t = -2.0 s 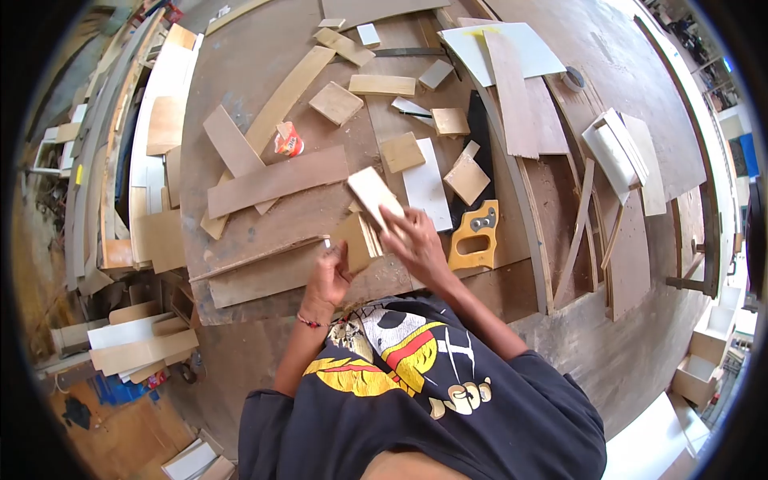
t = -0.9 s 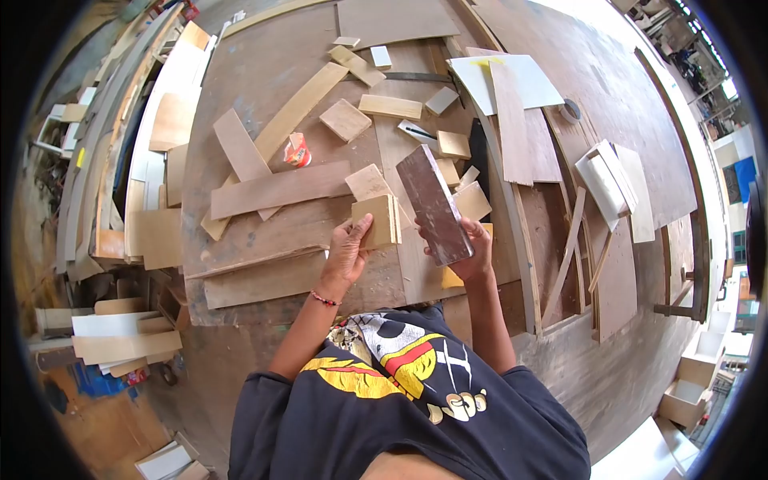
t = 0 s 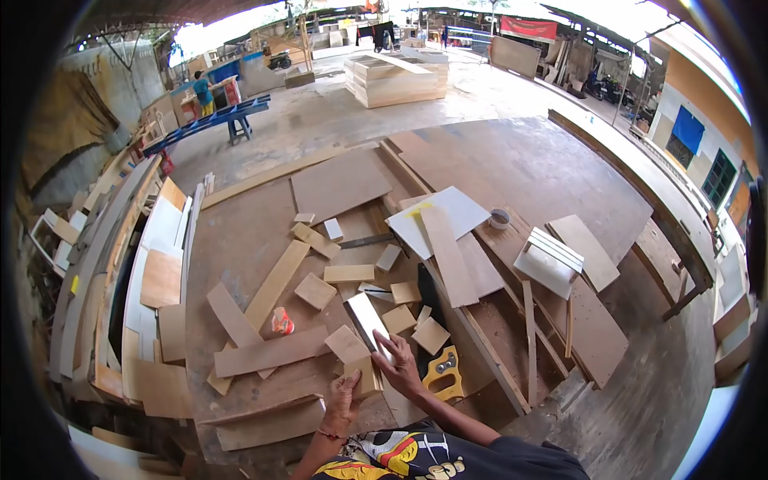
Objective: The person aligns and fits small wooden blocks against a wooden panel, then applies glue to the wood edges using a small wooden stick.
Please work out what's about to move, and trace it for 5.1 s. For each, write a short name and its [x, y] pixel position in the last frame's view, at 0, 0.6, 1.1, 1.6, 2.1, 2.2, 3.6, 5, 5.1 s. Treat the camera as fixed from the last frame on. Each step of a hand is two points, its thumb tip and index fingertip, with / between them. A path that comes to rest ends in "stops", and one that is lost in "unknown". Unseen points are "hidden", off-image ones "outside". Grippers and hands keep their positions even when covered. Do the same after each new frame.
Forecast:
white sanding block with brown sandpaper face: [370, 325] [350, 345] [357, 326] [342, 341] [348, 321] [337, 341] [334, 341] [342, 338] [345, 336]
small square plywood block: [360, 377] [344, 377] [351, 375] [339, 373] [347, 374] [336, 372] [337, 375] [339, 370] [343, 373]
left hand: [355, 373]/[362, 372] [341, 369]/[352, 366] [343, 370]/[355, 366] [336, 365]/[346, 361] [341, 369]/[349, 367] [336, 365]/[344, 363] stops
right hand: [374, 357]/[376, 333] [361, 379]/[358, 355] [363, 360]/[363, 336] [356, 375]/[353, 350] [358, 354]/[357, 331] [352, 375]/[348, 352] [353, 374]/[347, 351] [353, 373]/[352, 349] [356, 369]/[357, 346]

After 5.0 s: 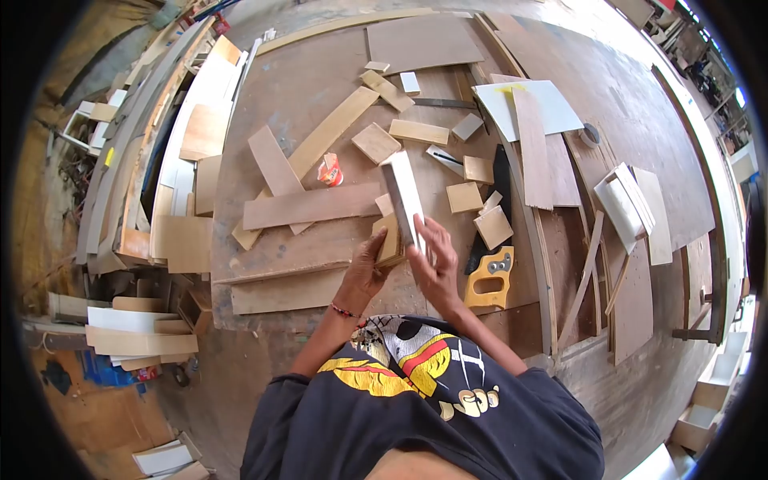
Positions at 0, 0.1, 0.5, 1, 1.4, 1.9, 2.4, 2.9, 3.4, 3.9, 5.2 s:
white sanding block with brown sandpaper face: [406, 202] [409, 200] [415, 193] [416, 195] [434, 200] [439, 204] [461, 202] [454, 198] [425, 192] [407, 219] [382, 219]
small square plywood block: [388, 240] [391, 244] [395, 249] [393, 248] [400, 246] [419, 247] [426, 241] [408, 243] [399, 245] [370, 225] [361, 227]
left hand: [380, 232]/[395, 229] [383, 236]/[398, 234] [386, 240]/[401, 236] [392, 239]/[397, 236] [409, 244]/[398, 235] [407, 244]/[415, 236] [421, 249]/[406, 232] [401, 247]/[409, 235] [384, 227]/[404, 228] [360, 210]/[357, 223] [350, 212]/[349, 224]
right hand: [408, 249]/[415, 218] [413, 244]/[421, 216] [416, 234]/[424, 207] [414, 233]/[422, 206] [420, 224]/[431, 199] [437, 229]/[421, 215] [430, 232]/[439, 214] [412, 234]/[449, 205] [408, 236]/[436, 195] [407, 262]/[412, 229] [386, 254]/[387, 224]

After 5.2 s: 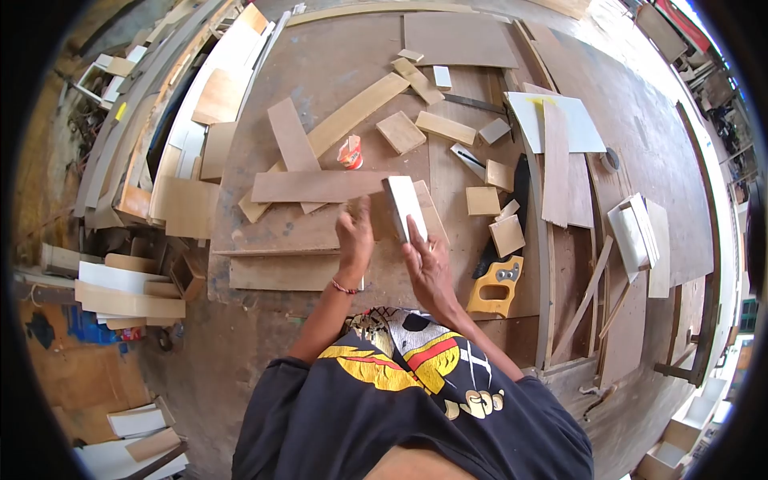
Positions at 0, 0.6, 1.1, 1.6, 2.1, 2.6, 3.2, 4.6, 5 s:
white sanding block with brown sandpaper face: [406, 212] [409, 208] [419, 194] [408, 213] [419, 195] [421, 184] [409, 187] [429, 191] [421, 195]
small square plywood block: [380, 216] [384, 222] [395, 230] [386, 233] [401, 243] [403, 244] [401, 250] [393, 240] [402, 246]
left hand: [372, 200]/[367, 212] [375, 199]/[374, 210] [387, 209]/[388, 216] [383, 211]/[395, 211] [393, 218]/[411, 217] [393, 224]/[411, 225] [393, 230]/[411, 231] [383, 222]/[404, 224] [392, 226]/[406, 225]
right hand: [405, 248]/[410, 218] [406, 243]/[412, 214] [415, 229]/[421, 200] [410, 255]/[411, 226] [421, 236]/[422, 207] [424, 221]/[426, 195] [415, 229]/[416, 200] [435, 226]/[438, 200] [426, 227]/[431, 202]

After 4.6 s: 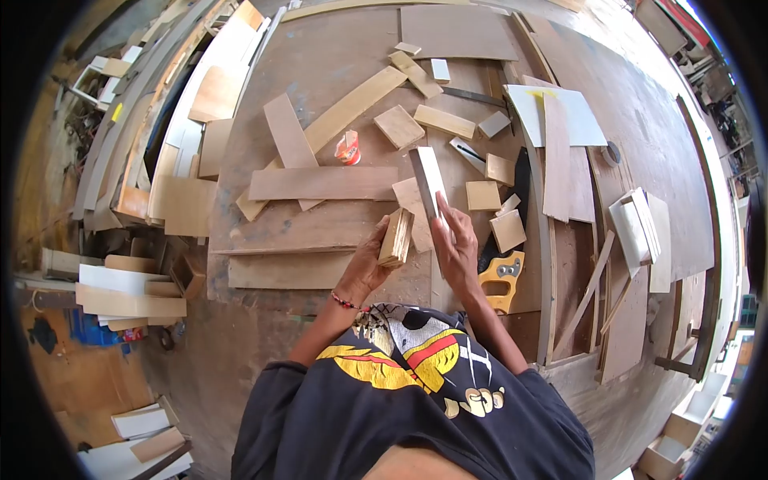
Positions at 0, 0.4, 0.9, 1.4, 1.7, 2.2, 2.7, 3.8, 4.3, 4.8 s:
white sanding block with brown sandpaper face: [428, 187] [421, 191] [400, 212] [403, 206] [395, 210] [407, 195] [425, 184] [426, 189] [432, 184] [426, 193]
small square plywood block: [392, 238] [402, 243] [383, 231] [390, 238] [385, 244] [399, 241] [411, 246] [405, 236] stops
left hand: [381, 219]/[403, 221] [391, 223]/[406, 222] [370, 207]/[388, 207] [382, 211]/[402, 212] [383, 214]/[399, 214] [386, 215]/[406, 217] [403, 227]/[419, 229] [399, 216]/[386, 221] [400, 217]/[390, 224] [395, 213]/[387, 222]
right hand: [435, 223]/[437, 196] [425, 224]/[430, 198] [406, 255]/[409, 225] [411, 251]/[413, 220] [406, 255]/[406, 225] [414, 239]/[418, 209] [427, 219]/[431, 193] [420, 220]/[428, 197] [423, 215]/[432, 194] [420, 223]/[427, 200]

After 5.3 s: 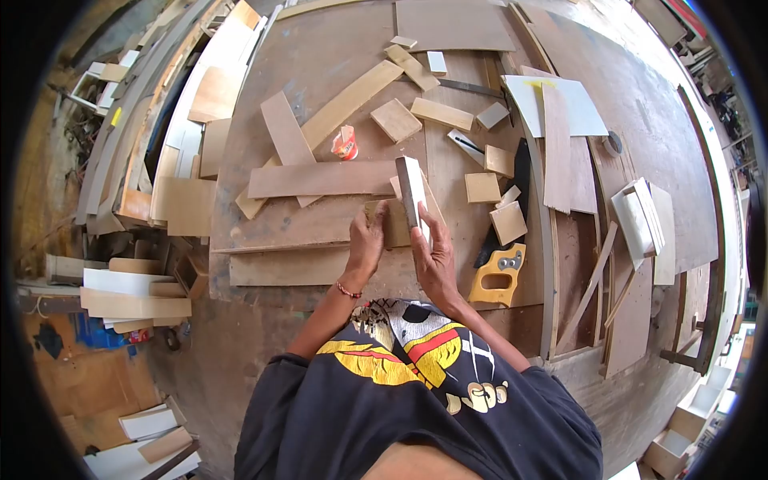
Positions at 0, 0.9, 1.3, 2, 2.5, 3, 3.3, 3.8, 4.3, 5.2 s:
white sanding block with brown sandpaper face: [413, 200] [431, 182] [447, 171] [456, 205] stops
small square plywood block: [391, 223] [405, 233] [411, 228] [415, 225] [423, 229] [419, 234] [410, 238] [434, 240] [435, 248] [369, 266]
small square plywood block: hidden hidden hidden hidden hidden hidden hidden [380, 262] [411, 258] [408, 269]
left hand: [384, 204]/[383, 211] [400, 214]/[406, 219] [393, 208]/[416, 213] [398, 212]/[422, 214] [413, 222]/[426, 214] [416, 236]/[418, 219] [400, 234]/[413, 224] [370, 257]/[388, 258] [415, 259]/[400, 248] [337, 282]/[338, 272]
right hand: [415, 229]/[422, 205] [428, 212]/[437, 190] [440, 197]/[449, 179] [395, 268]/[438, 178] [407, 261]/[443, 183] [406, 263]/[438, 185] [396, 269]/[432, 186] [466, 236]/[432, 212] [455, 260]/[437, 221] [362, 292]/[371, 245]

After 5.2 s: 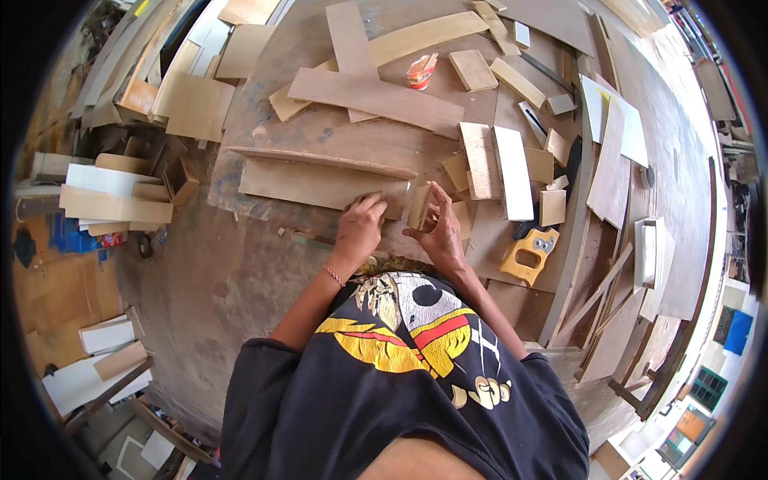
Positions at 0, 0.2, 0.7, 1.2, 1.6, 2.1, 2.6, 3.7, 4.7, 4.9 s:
small square plywood block: [420, 206] [413, 206] [411, 205] [411, 203] [411, 202] [410, 203] [409, 199] [409, 199] [403, 197] [401, 197]
left hand: [378, 215]/[382, 203] [375, 213]/[384, 203] [378, 214]/[381, 208] [380, 215]/[381, 213] [382, 210]/[387, 204] [421, 177]/[404, 176] [418, 178]/[403, 178] [420, 176]/[411, 181] [237, 175]/[227, 161] [241, 171]/[233, 157]
right hand: [403, 232]/[430, 184] [399, 230]/[425, 182] [398, 225]/[422, 185] [400, 225]/[413, 195] [401, 223]/[413, 192] [405, 225]/[416, 192] [410, 222]/[419, 190] [389, 221]/[422, 189] [387, 206]/[415, 188] [384, 205]/[419, 185]

